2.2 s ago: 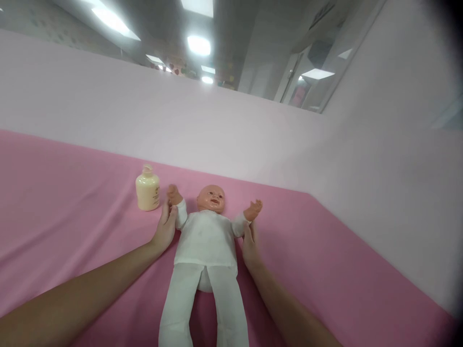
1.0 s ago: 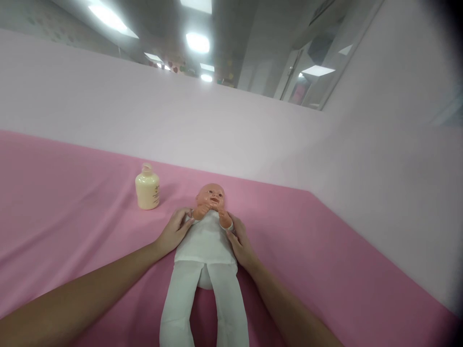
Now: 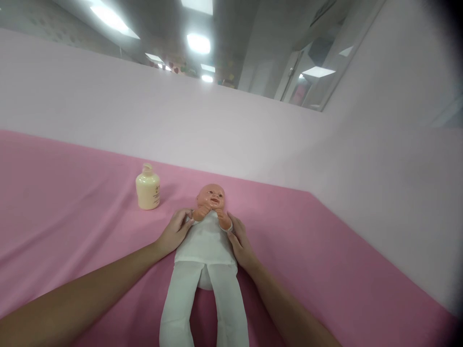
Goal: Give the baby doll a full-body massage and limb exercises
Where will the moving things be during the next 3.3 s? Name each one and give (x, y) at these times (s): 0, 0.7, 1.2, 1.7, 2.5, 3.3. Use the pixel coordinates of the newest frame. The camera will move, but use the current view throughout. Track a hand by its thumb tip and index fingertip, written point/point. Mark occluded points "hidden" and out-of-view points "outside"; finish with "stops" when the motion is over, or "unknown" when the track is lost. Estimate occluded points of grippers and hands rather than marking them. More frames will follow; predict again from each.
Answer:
left hand: (193, 218)/(193, 218) (192, 219)/(193, 219) (190, 221)/(192, 216) (183, 209)/(176, 204) (192, 218)/(196, 203) (190, 217)/(192, 204)
right hand: (229, 230)/(228, 213) (228, 232)/(227, 212) (228, 233)/(228, 212) (251, 220)/(253, 212) (232, 228)/(231, 212) (238, 225)/(238, 209)

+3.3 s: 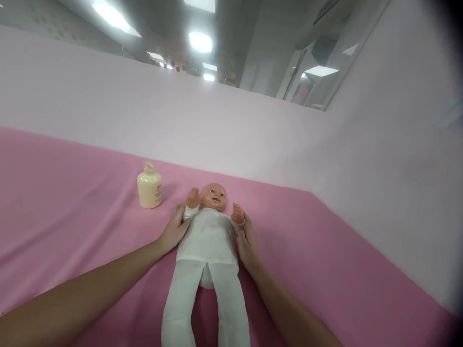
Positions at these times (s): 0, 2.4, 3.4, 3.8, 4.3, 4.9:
left hand: (191, 216)/(193, 203) (179, 204)/(180, 193) (181, 205)/(172, 190) (197, 219)/(202, 204) (174, 202)/(167, 194) (190, 222)/(202, 207)
right hand: (239, 225)/(239, 209) (245, 221)/(248, 210) (249, 220)/(254, 211) (233, 230)/(230, 213) unknown

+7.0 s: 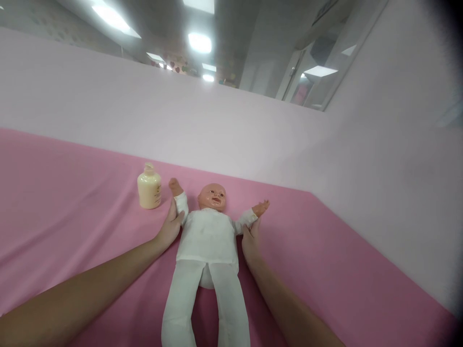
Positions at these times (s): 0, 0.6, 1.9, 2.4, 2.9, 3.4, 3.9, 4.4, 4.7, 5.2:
left hand: (185, 208)/(178, 193) (186, 210)/(189, 201) (184, 221)/(184, 216) (184, 210)/(185, 202) (185, 213)/(188, 204) (186, 214)/(187, 203) (185, 221)/(185, 214) (189, 220)/(187, 216) (188, 212)/(187, 207) (187, 214)/(189, 204)
right hand: (244, 222)/(262, 210) (235, 226)/(240, 212) (236, 224)/(237, 226) (240, 221)/(239, 213) unknown

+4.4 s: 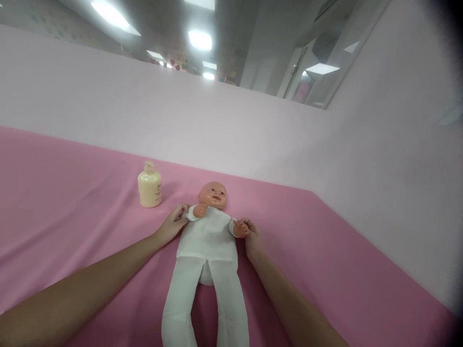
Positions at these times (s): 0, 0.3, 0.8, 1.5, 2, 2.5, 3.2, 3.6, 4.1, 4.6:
left hand: (190, 218)/(187, 214) (188, 210)/(187, 205) (187, 212)/(189, 203) (189, 213)/(191, 206) (187, 219)/(188, 210) (187, 216)/(189, 208) (186, 211)/(187, 205) (187, 211)/(186, 206) (188, 213)/(185, 204) (185, 219)/(189, 209)
right hand: (237, 224)/(239, 224) (239, 222)/(240, 219) (240, 221)/(238, 217) (237, 222)/(236, 229) (238, 227)/(239, 221) (238, 222)/(238, 219) (237, 224)/(238, 212) (236, 223)/(238, 211) (237, 225)/(239, 210) (237, 229)/(240, 226)

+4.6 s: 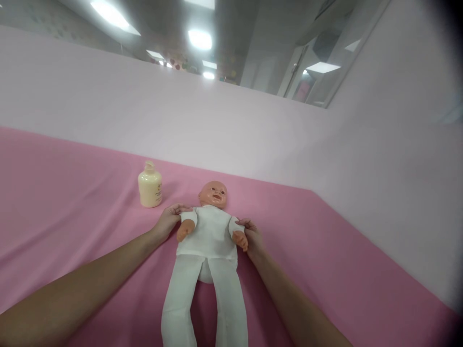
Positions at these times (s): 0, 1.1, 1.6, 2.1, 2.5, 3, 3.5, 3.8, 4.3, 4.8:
left hand: (185, 218)/(189, 208) (187, 209)/(189, 198) (189, 212)/(189, 199) (192, 218)/(195, 210) (188, 215)/(192, 203) (187, 208)/(186, 198) stops
right hand: (237, 228)/(240, 225) (241, 220)/(242, 212) (240, 222)/(242, 212) (239, 223)/(243, 225) (239, 222)/(240, 218) (241, 219)/(247, 212) (242, 219)/(245, 212) stops

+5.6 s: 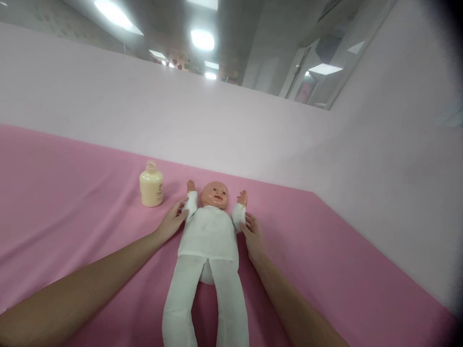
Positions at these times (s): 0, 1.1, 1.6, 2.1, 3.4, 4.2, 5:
left hand: (189, 209)/(190, 199) (190, 209)/(189, 200) (190, 209)/(184, 198) (191, 213)/(190, 202) (190, 218)/(190, 212) (190, 210)/(188, 204) (188, 218)/(187, 214)

